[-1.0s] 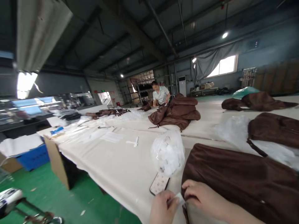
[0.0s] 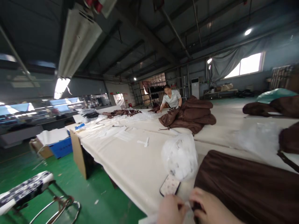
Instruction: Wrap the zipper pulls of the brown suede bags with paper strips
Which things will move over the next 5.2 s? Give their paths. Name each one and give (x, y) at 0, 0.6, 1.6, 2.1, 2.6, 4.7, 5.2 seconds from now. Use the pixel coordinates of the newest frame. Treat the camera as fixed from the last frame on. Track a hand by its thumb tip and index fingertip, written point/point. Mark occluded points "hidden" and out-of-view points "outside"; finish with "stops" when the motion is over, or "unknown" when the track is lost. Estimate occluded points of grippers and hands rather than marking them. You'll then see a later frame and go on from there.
brown suede bag: (248, 190) (270, 210) hidden hidden (265, 194) (254, 185) (260, 194)
white paper strip: (188, 207) (195, 210) hidden hidden (190, 191) (186, 194) (193, 190)
left hand: (186, 205)/(186, 210) (193, 205)/(192, 213) unknown
right hand: (198, 210)/(190, 206) (206, 210)/(200, 209) unknown

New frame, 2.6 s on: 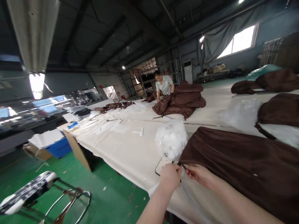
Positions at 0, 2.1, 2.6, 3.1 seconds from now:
brown suede bag: (241, 163) (234, 156) (238, 163) (246, 165)
white paper strip: (180, 169) (178, 172) (183, 168) (181, 180)

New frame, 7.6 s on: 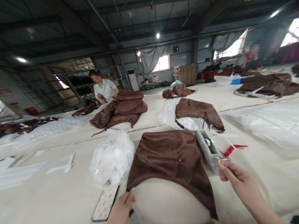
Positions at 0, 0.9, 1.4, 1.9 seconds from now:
brown suede bag: (168, 157) (165, 164) stops
white paper strip: (132, 191) (131, 214) (131, 217) (131, 220)
right hand: (218, 166)/(218, 171) outside unknown

